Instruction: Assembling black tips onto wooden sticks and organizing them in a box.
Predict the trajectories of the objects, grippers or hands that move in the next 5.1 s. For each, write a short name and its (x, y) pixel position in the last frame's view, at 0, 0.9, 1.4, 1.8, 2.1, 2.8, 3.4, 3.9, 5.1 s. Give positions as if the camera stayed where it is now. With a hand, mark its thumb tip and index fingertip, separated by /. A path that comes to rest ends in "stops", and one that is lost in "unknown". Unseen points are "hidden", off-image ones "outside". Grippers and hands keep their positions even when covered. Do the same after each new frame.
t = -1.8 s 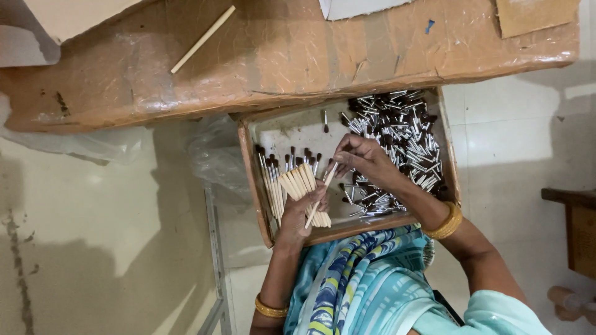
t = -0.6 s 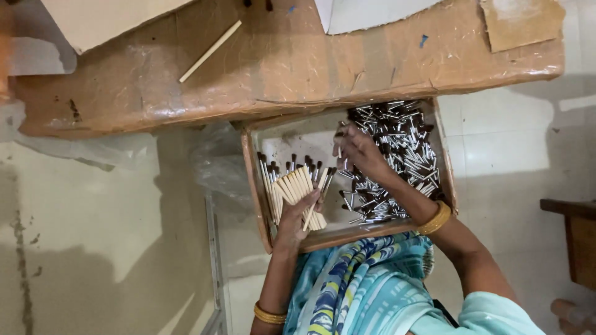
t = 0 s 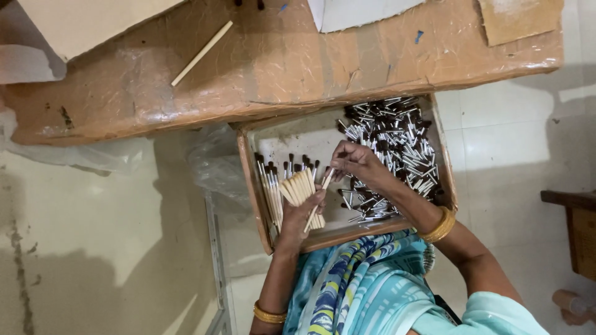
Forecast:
bundle of wooden sticks: (300, 194) (299, 192) (307, 189) (300, 190) (293, 195) (300, 192) (308, 198) (290, 203) (290, 208)
black brush tip: hidden (338, 116) (343, 157) hidden hidden hidden hidden hidden hidden
wooden stick: hidden hidden hidden hidden hidden (317, 198) (331, 190) hidden hidden
black brush tip: hidden hidden hidden hidden hidden (336, 153) (343, 163) hidden hidden
left hand: (321, 194)/(318, 186) (318, 189)/(315, 181) (324, 188)/(324, 182) (312, 189)/(300, 180) (310, 199)/(306, 195) (315, 191)/(319, 186) (327, 199)/(326, 193) (306, 208)/(299, 196) (306, 209)/(306, 203)
right hand: (335, 162)/(334, 164) (340, 124)/(340, 117) (343, 153)/(340, 156) (341, 141)/(349, 136) (355, 131)/(346, 112) (343, 143)/(335, 148) (340, 164)/(337, 169) (334, 143)/(330, 137) (349, 147)/(336, 137)

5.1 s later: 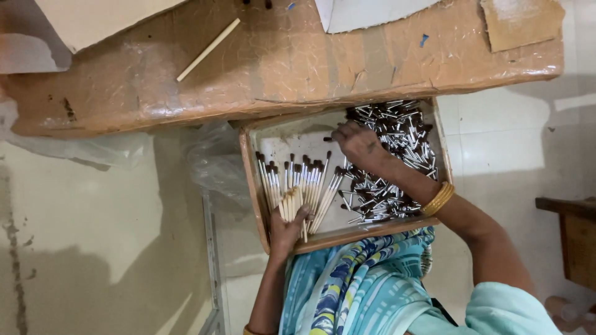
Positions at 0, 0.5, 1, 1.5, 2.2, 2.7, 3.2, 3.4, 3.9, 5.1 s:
bundle of wooden sticks: (291, 205) (299, 197) (296, 205) (294, 195) (293, 204) (292, 198) (299, 199) (304, 197) (292, 199) (286, 194)
wooden stick: hidden hidden hidden hidden hidden (310, 206) (319, 206) (327, 186) hidden hidden
left hand: (307, 206)/(307, 201) (318, 197)/(318, 188) (310, 209)/(306, 204) (314, 196)/(314, 190) (306, 207)/(301, 196) (309, 198)/(313, 193) (321, 199)/(321, 190) (322, 200)/(318, 191) (311, 197)/(310, 189) (308, 199)/(305, 187)
right hand: (352, 146)/(339, 135) (336, 162)/(334, 163) (343, 134)/(350, 136) (336, 143)/(335, 142) (338, 141)/(333, 138) (333, 148)/(329, 153) (335, 166)/(332, 170) (332, 167)/(329, 171) (365, 148)/(357, 152) (337, 139)/(336, 137)

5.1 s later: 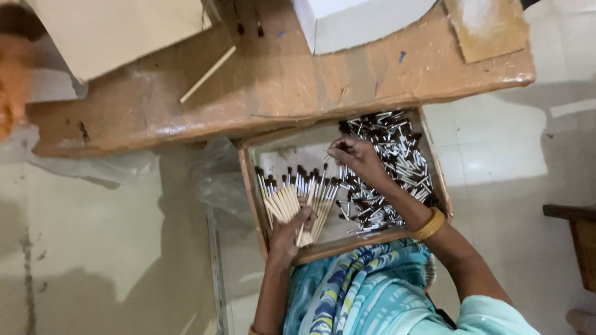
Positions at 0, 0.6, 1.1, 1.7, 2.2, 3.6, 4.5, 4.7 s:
bundle of wooden sticks: (286, 208) (308, 215) (288, 215) (295, 206) (308, 217) (297, 205) (292, 207) (298, 205)
wooden stick: (305, 214) (329, 199) hidden hidden hidden hidden hidden hidden
black brush tip: (329, 155) (342, 175) hidden hidden hidden hidden hidden hidden
black brush tip: hidden hidden hidden hidden hidden hidden (336, 151) (334, 177)
left hand: (307, 212)/(305, 201) (322, 214)/(321, 208) (301, 222)/(299, 216) (312, 209)/(317, 202) (311, 221)/(309, 208) (318, 202)/(318, 195) (311, 207)/(315, 201) (317, 207)/(320, 199)
right hand: (331, 153)/(331, 152) (337, 177)/(336, 180) (347, 145)/(350, 146) (339, 169)/(334, 173) (330, 168)/(337, 174) (327, 179)/(326, 179) (338, 158)/(336, 153) (339, 170)/(335, 169)

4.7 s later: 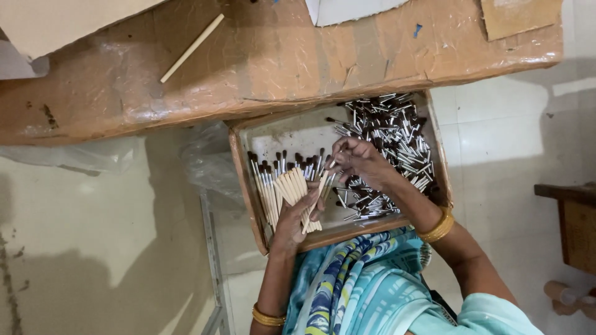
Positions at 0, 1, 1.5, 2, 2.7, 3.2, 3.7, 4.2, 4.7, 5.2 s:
bundle of wooden sticks: (294, 192) (288, 199) (293, 196) (309, 194) (288, 201) (293, 193) (309, 195) (283, 201) (293, 197) (294, 195)
wooden stick: hidden (306, 205) (320, 190) (321, 179) hidden hidden hidden hidden hidden hidden
black brush tip: hidden (333, 134) (337, 160) (330, 154) hidden hidden hidden hidden hidden hidden
wooden stick: hidden hidden hidden hidden hidden hidden hidden (302, 201) (317, 188) (316, 188)
black brush tip: hidden hidden hidden hidden hidden hidden hidden (324, 138) (331, 162) (327, 159)
left hand: (315, 194)/(318, 185) (306, 201)/(308, 197) (317, 196)/(318, 191) (319, 200)/(318, 191) (297, 208)/(299, 197) (312, 193)/(315, 185) (314, 200)/(312, 192) (301, 201)/(304, 195) (312, 197)/(314, 189) (311, 193)/(313, 187)
right hand: (338, 155)/(334, 153) (329, 140)/(328, 138) (333, 161)/(332, 165) (325, 172)/(325, 169) (345, 130)/(344, 130) (335, 151)/(331, 153) (323, 160)/(325, 162) (321, 142)/(322, 140) (327, 164)/(327, 166) (323, 172)/(321, 164)

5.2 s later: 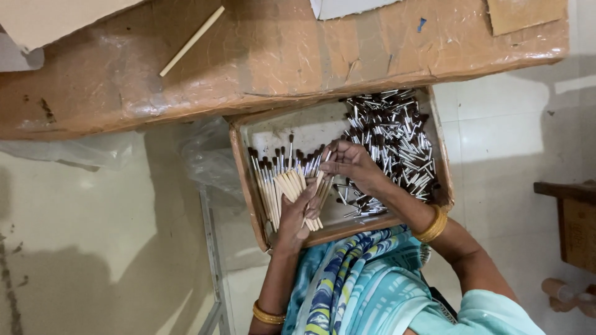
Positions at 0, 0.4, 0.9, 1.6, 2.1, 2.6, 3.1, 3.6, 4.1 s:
wooden stick: hidden hidden hidden hidden hidden hidden (305, 185) (313, 188) (320, 177)
black brush tip: hidden hidden hidden hidden hidden hidden (340, 116) (332, 152) (335, 151)
left hand: (313, 188)/(314, 182) (308, 194)/(311, 187) (308, 202)/(300, 184) (307, 188)/(300, 183) (298, 198)/(292, 186) (299, 186)/(294, 177) (304, 186)/(306, 177) (310, 187)/(315, 178) (315, 190)/(317, 179)
right hand: (325, 167)/(323, 159) (361, 145)/(353, 141) (326, 88)/(313, 67) (480, 97)/(485, 93) (400, 109)/(396, 114) (347, 118)/(349, 120) (344, 117)/(342, 113) (339, 138)/(334, 141) (335, 146)/(333, 149)

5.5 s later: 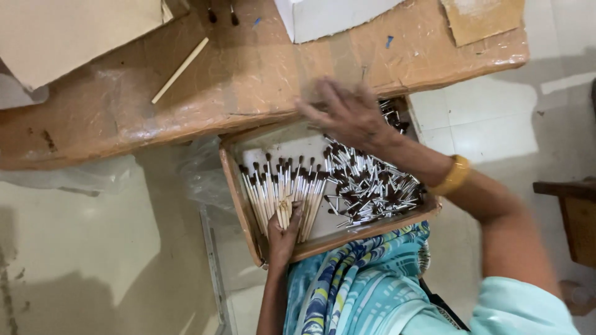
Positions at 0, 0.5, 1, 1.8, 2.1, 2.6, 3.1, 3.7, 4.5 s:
black brush tip: hidden hidden hidden hidden hidden (317, 133) (311, 132) (327, 168) hidden
left hand: (300, 212)/(299, 204) (307, 207)/(306, 201) (301, 212)/(301, 201) (296, 214)/(300, 215) (295, 210)/(297, 213) (299, 207)/(301, 208) (302, 209)/(291, 198) (309, 203)/(314, 198) (301, 217)/(301, 206)
right hand: (313, 112)/(297, 100) (302, 126)/(274, 130) (347, 152)/(339, 112) (327, 128)/(323, 126) (319, 140)/(328, 132) (337, 147)/(325, 145) (310, 143)/(315, 132) (329, 158)/(326, 162) (347, 145)/(342, 141)

